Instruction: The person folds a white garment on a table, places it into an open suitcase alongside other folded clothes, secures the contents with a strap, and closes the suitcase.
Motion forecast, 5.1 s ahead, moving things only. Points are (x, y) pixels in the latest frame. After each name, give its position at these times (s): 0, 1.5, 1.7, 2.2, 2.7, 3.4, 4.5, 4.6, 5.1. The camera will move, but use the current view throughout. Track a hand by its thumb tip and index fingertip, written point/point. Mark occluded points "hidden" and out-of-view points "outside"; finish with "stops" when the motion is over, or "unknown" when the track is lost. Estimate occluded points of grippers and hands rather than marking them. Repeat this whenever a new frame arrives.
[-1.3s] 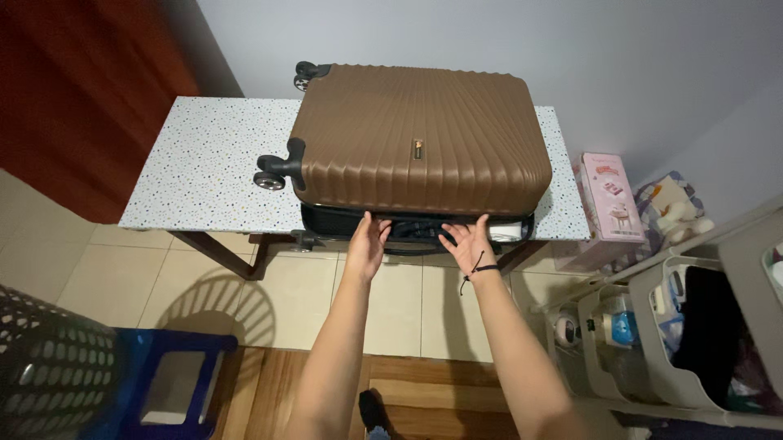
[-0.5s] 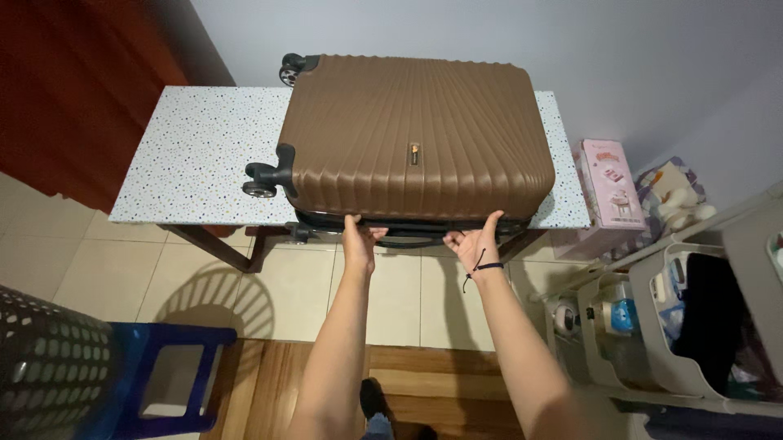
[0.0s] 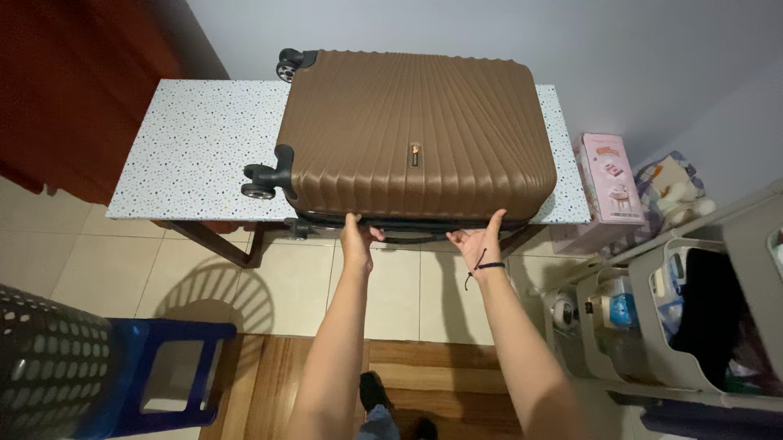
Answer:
brown hard-shell suitcase: (416, 141) (417, 138) (414, 136) (384, 131) stops
left hand: (354, 214)/(367, 220) (352, 217)/(342, 225) (352, 213)/(341, 221) (367, 231)/(370, 236) (377, 280)/(371, 265) (362, 229)/(356, 200) (416, 156)/(405, 135) (418, 155)/(406, 132) (414, 121)/(402, 102)
right hand: (505, 213)/(468, 222) (476, 222)/(455, 232) (477, 217)/(451, 232) (459, 231)/(460, 234) (420, 290)/(427, 268) (397, 246)/(401, 212) (443, 184)/(444, 156) (440, 182)/(442, 154) (432, 151)/(435, 122)

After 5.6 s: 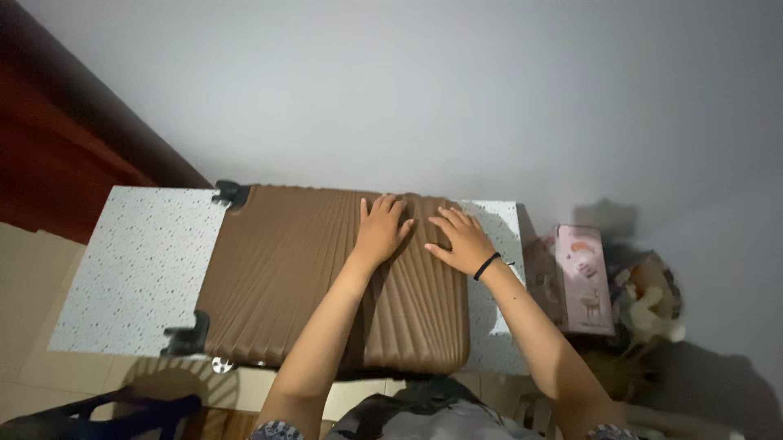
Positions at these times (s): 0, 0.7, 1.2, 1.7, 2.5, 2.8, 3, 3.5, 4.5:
brown hard-shell suitcase: (338, 279) (338, 279) (338, 279) (338, 279) (363, 283) (360, 288) (361, 291) (363, 292) (369, 254)
left hand: (409, 223)/(401, 204) (421, 202)/(409, 198) (421, 208)/(408, 207) (424, 207)/(412, 204) (428, 207)/(415, 219) (424, 215)/(410, 225) (424, 215)/(410, 224) (426, 208)/(412, 213) (443, 225)/(432, 202)
right hand: (428, 247)/(433, 218) (437, 218)/(436, 220) (432, 232)/(420, 232) (431, 233)/(419, 230) (431, 227)/(432, 231) (450, 229)/(441, 231) (461, 235)/(456, 237) (472, 236)/(464, 237) (476, 217)/(470, 217)

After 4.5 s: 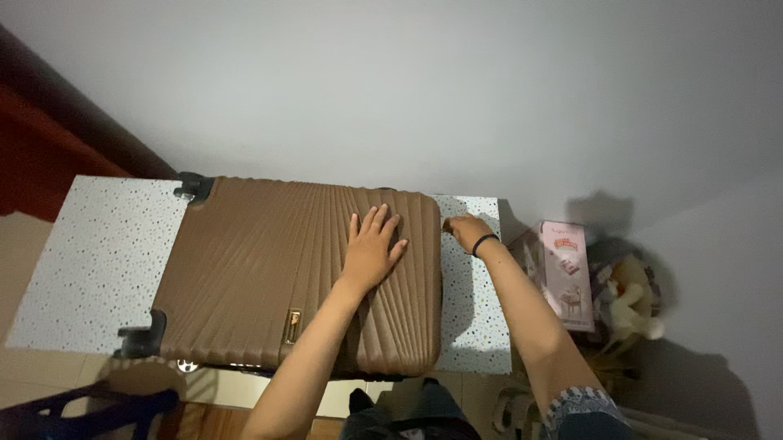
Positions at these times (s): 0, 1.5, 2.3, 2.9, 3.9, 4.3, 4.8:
brown hard-shell suitcase: (303, 276) (302, 244) (299, 251) (298, 238) (310, 206) (313, 207) (316, 207)
left hand: (404, 242)/(395, 215) (391, 266)/(379, 238) (386, 272)/(375, 242) (376, 279)/(369, 248) (367, 284)/(360, 253) (366, 284)/(363, 252) (367, 283)/(366, 251)
right hand: (455, 229)/(448, 228) (447, 231)/(439, 229) (440, 258)/(431, 255) (438, 266)/(436, 266) (432, 276)/(425, 270) (433, 280)/(430, 277) (431, 282)/(427, 276)

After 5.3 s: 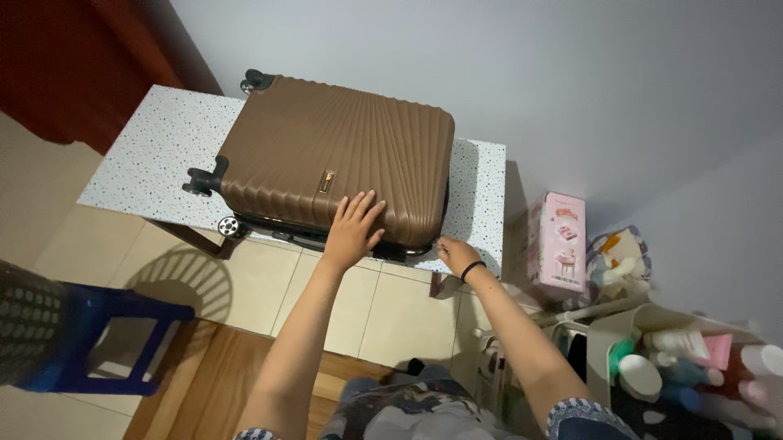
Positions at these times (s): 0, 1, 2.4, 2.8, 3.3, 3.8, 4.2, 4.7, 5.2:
brown hard-shell suitcase: (338, 164) (349, 159) (354, 153) (351, 156) (349, 154) (345, 154) (351, 153) (350, 153) (369, 157)
left hand: (383, 231)/(383, 202) (370, 227)/(370, 197) (371, 237)/(371, 232) (365, 226)/(370, 230) (361, 230)/(367, 233) (360, 226)/(366, 233) (364, 224)/(369, 234) (355, 230)/(361, 240) (351, 231)/(346, 233)
right hand: (439, 249)/(440, 245) (449, 244)/(450, 243) (444, 246)/(446, 246) (442, 248)/(442, 248) (439, 245)/(436, 244) (438, 246)/(437, 245) (426, 253)/(426, 251) (418, 252)/(419, 252) (410, 252)/(415, 251)

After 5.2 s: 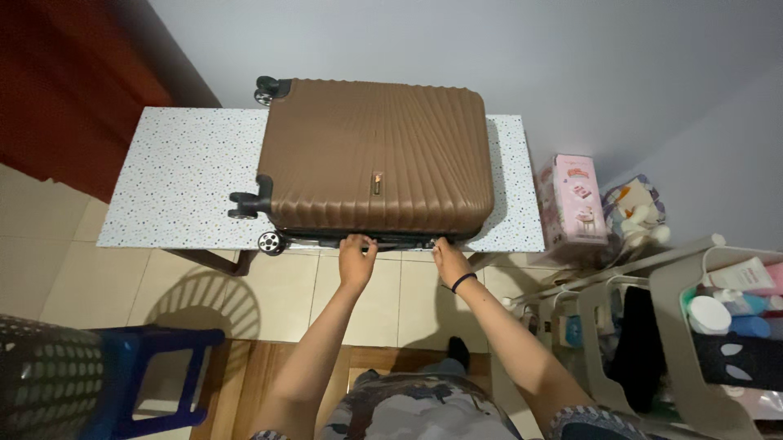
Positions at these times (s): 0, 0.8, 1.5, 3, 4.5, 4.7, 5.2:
brown hard-shell suitcase: (377, 161) (387, 175) (384, 179) (377, 170) (376, 179) stops
left hand: (375, 241)/(369, 243) (383, 272)/(377, 243) (386, 276)/(377, 246) (349, 266)/(354, 243) (291, 306)/(278, 292) (258, 315)/(244, 301) (202, 311)/(191, 295)
right hand: (434, 248)/(439, 247) (432, 257)/(437, 255) (434, 261)/(437, 259) (391, 255)/(396, 255) (326, 302)/(320, 280) (294, 312)/(287, 290) (227, 313)/(220, 291)

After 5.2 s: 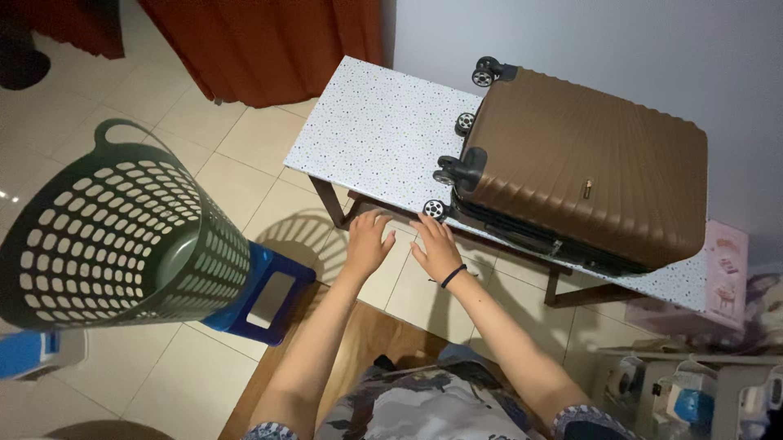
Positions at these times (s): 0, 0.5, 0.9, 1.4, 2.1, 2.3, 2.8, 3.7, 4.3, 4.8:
left hand: (393, 234)/(390, 217) (403, 191)/(401, 176) (436, 151)/(434, 136) (467, 127)/(469, 112) (515, 67)/(517, 60) (530, 54)/(528, 55) (532, 78)/(534, 89) (532, 100)/(540, 98) (534, 91)/(535, 95) (530, 90)/(531, 96)
right hand: (412, 244)/(413, 223) (425, 191)/(424, 175) (463, 149)/(467, 135) (497, 130)/(508, 112) (548, 106)/(566, 92) (555, 95)/(571, 83) (555, 84)/(567, 86) (558, 72)/(557, 86) (561, 71)/(561, 78) (567, 72)/(567, 80)

